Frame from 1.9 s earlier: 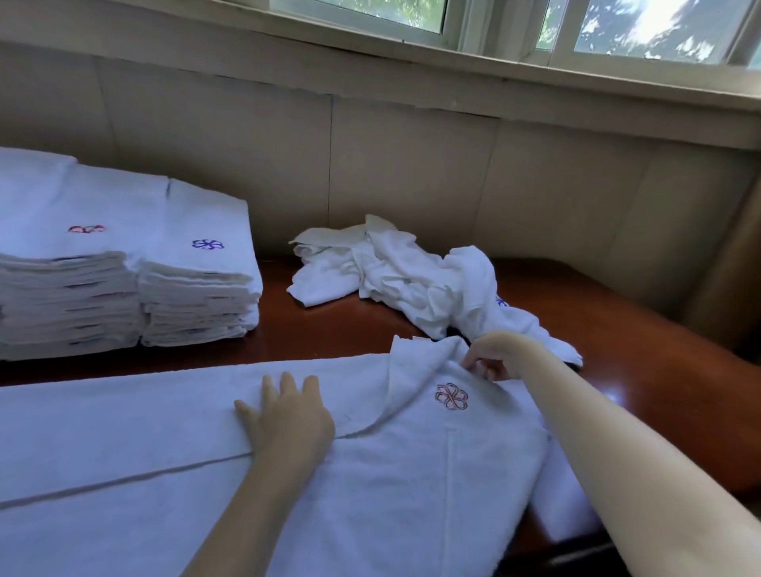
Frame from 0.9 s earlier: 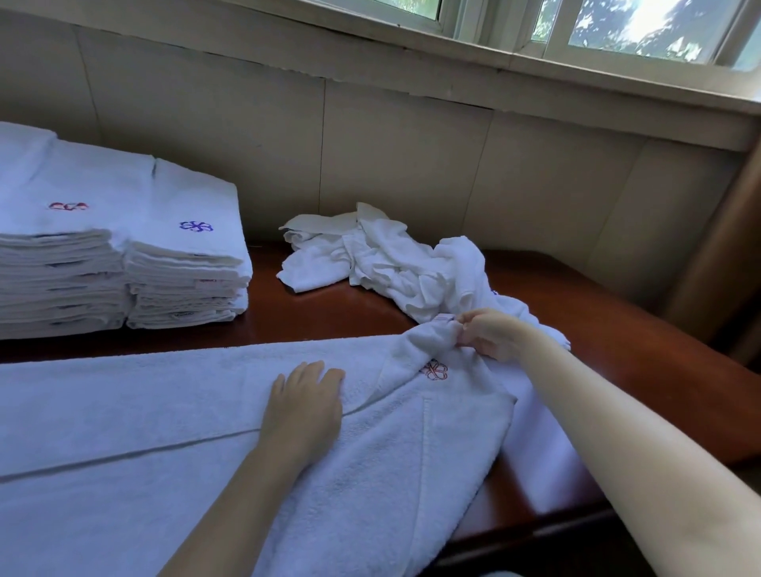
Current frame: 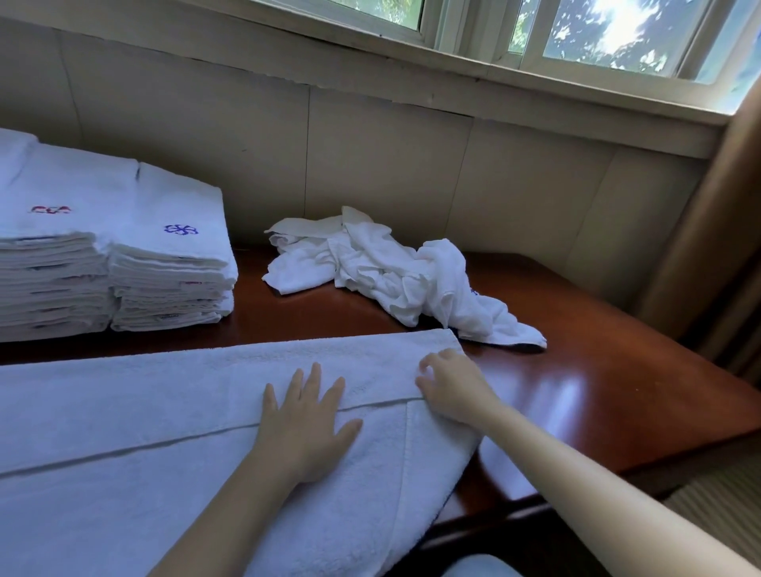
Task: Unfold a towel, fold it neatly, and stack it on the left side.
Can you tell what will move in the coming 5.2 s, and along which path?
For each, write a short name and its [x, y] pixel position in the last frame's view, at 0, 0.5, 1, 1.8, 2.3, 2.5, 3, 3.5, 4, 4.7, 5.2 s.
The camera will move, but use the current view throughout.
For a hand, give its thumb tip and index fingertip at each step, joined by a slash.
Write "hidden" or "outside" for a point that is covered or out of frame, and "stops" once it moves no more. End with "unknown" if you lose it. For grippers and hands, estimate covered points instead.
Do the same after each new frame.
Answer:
white towel with red flower logo: [214, 452] [142, 460] [134, 491] [129, 479] [185, 422] [215, 385] [200, 401] [217, 403] [205, 404] [210, 398] [190, 396]
left hand: [356, 413]/[340, 369] [327, 394]/[320, 361] [215, 574]/[246, 508] outside outside outside [27, 373]/[49, 363] [198, 350]/[211, 352] [187, 339]/[198, 349] [165, 368]/[168, 348] outside
right hand: [416, 373]/[423, 363] [369, 398]/[395, 417] [300, 541]/[325, 504] [289, 414]/[292, 417] [298, 342]/[300, 349] [292, 311]/[298, 319] [298, 347]/[327, 353] [433, 334]/[446, 334] [434, 319]/[441, 319] [243, 378]/[243, 372] [161, 401]/[188, 361]

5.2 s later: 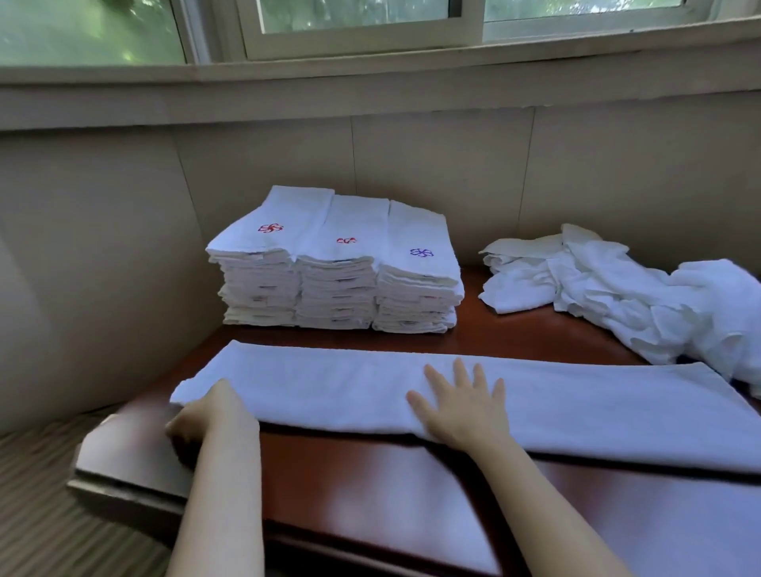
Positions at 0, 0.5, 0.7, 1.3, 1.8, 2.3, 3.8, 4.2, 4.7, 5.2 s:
white towel with red flower logo: [428, 393] [525, 399] [527, 403] [588, 405] [597, 410] [598, 411] [462, 419] [455, 424] [452, 330] [356, 215]
left hand: [216, 391]/[200, 403] [410, 386]/[419, 360] [367, 338]/[376, 326] [495, 383]/[441, 356] [515, 397]/[447, 365] [505, 394]/[476, 400] [410, 385]/[404, 392] [412, 413]/[409, 366] [375, 350]/[394, 306] [326, 230]/[327, 219]
right hand: [410, 392]/[425, 363] [451, 330]/[426, 358] [450, 390]/[443, 370] [753, 418]/[745, 413] outside/[747, 411] outside [623, 357]/[605, 344] [552, 376]/[583, 351] [522, 279]/[518, 220] [384, 184]/[380, 190]

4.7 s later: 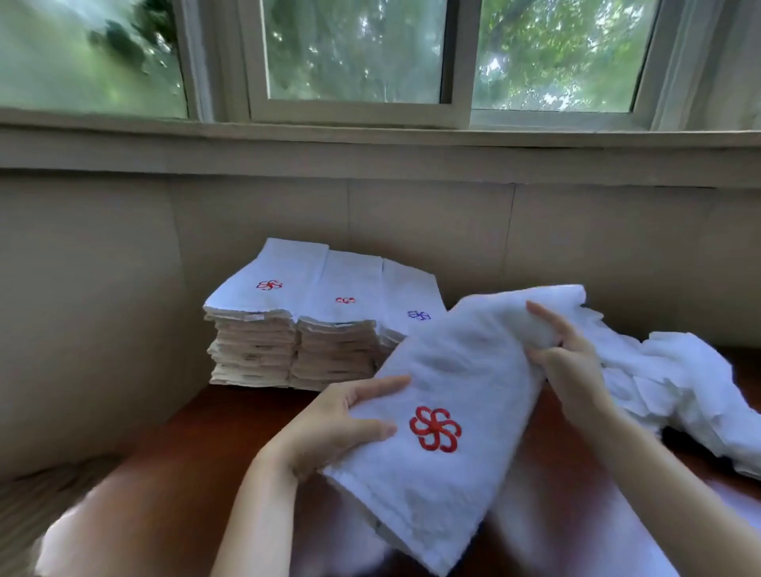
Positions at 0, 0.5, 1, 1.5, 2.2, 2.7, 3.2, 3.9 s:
white towel with red flower logo: [464, 404] [353, 274] [352, 283] [349, 281] stops
white towel with red flower logo and tag: [636, 375] [636, 375] [636, 375] [636, 375] [634, 362] [629, 400] [440, 478] [389, 535]
left hand: [396, 432]/[414, 384] [327, 290]/[327, 278] [315, 300]/[313, 294] [323, 292]/[314, 281] [618, 398]/[617, 387] [595, 449]/[580, 416] [300, 480]/[313, 462] [454, 474]/[466, 481]
right hand: [528, 355]/[524, 300] [382, 245]/[377, 250] [382, 284]/[383, 282] [340, 290]/[336, 282] [717, 415]/[737, 418] [662, 458]/[663, 475] [540, 515]/[535, 473] outside/[479, 483]

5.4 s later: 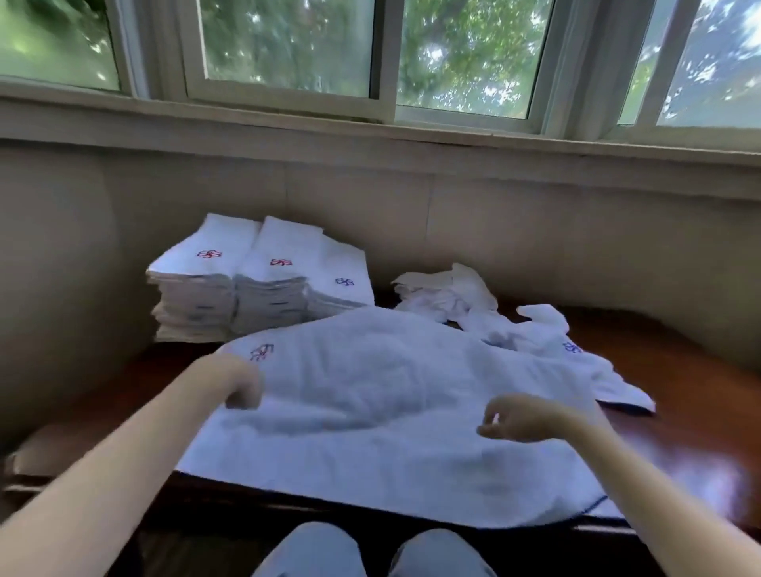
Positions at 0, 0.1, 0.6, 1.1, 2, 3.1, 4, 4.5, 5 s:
white towel with red flower logo and tag: [398, 410] [392, 418] [374, 456] [370, 418] [357, 438] [358, 444] [406, 431] [373, 449] [362, 433]
left hand: [237, 396]/[248, 407] [281, 414]/[294, 396] [275, 381]/[281, 378] [298, 366]/[304, 365] [224, 422]/[242, 401] [218, 411]/[213, 401] [512, 430]/[513, 399] [425, 432]/[417, 392] [329, 386]/[329, 369]
right hand: [475, 428]/[487, 430] [460, 428]/[468, 414] [429, 388]/[426, 379] [438, 363]/[437, 361] [450, 406]/[446, 396] [434, 422]/[421, 403] [553, 398]/[560, 386] [577, 385]/[579, 378] [431, 384]/[429, 380]

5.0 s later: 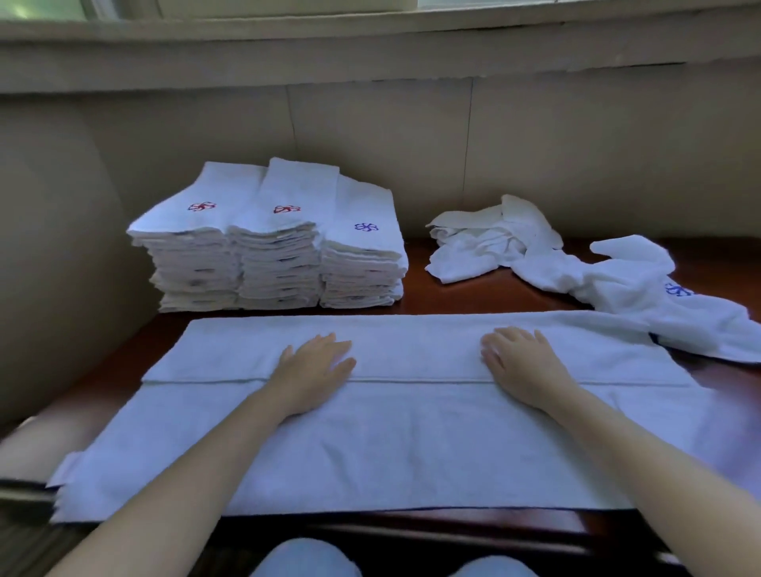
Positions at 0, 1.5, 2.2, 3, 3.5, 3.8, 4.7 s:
white towel with red flower logo and tag: [398, 410] [390, 352] [421, 377] [420, 380] [418, 387] [402, 383] [471, 392]
left hand: [353, 357]/[352, 336] [195, 327]/[193, 310] [400, 345]/[395, 323] [391, 340]/[400, 342] [421, 368]/[414, 333] [389, 365]/[380, 334] [280, 313]/[282, 305]
right hand: [484, 349]/[481, 343] [487, 306]/[518, 326] [698, 388]/[724, 394] [700, 371]/[730, 354] [627, 371]/[628, 362] [675, 369]/[663, 357] [450, 329]/[437, 339]

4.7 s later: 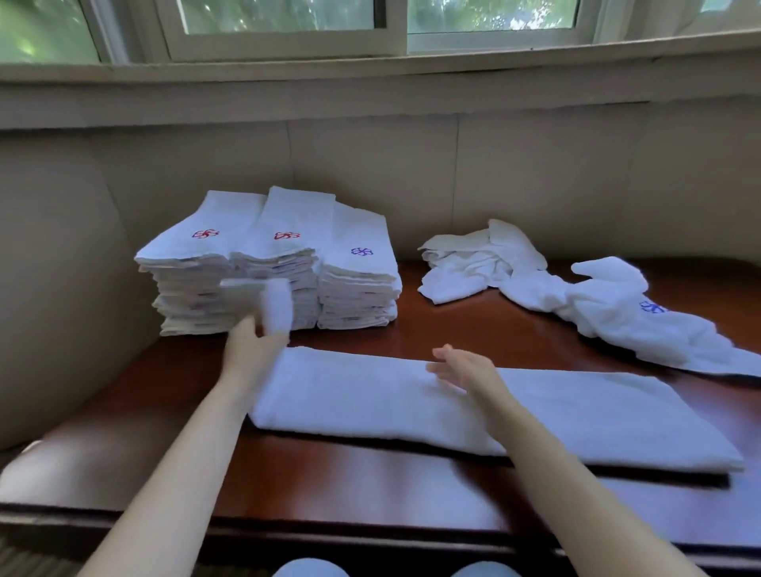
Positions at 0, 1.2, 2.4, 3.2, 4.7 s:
white towel with red flower logo and tag: [464, 407] [534, 407] [459, 425] [433, 414] [367, 245]
left hand: [283, 335]/[284, 327] [435, 372]/[406, 374] [413, 367]/[387, 338] [394, 374]/[396, 328] [333, 251]/[336, 231]
right hand: [443, 347]/[431, 357] [702, 415]/[694, 414] [501, 400]/[513, 389] [440, 364]/[437, 323] [329, 216]/[350, 216]

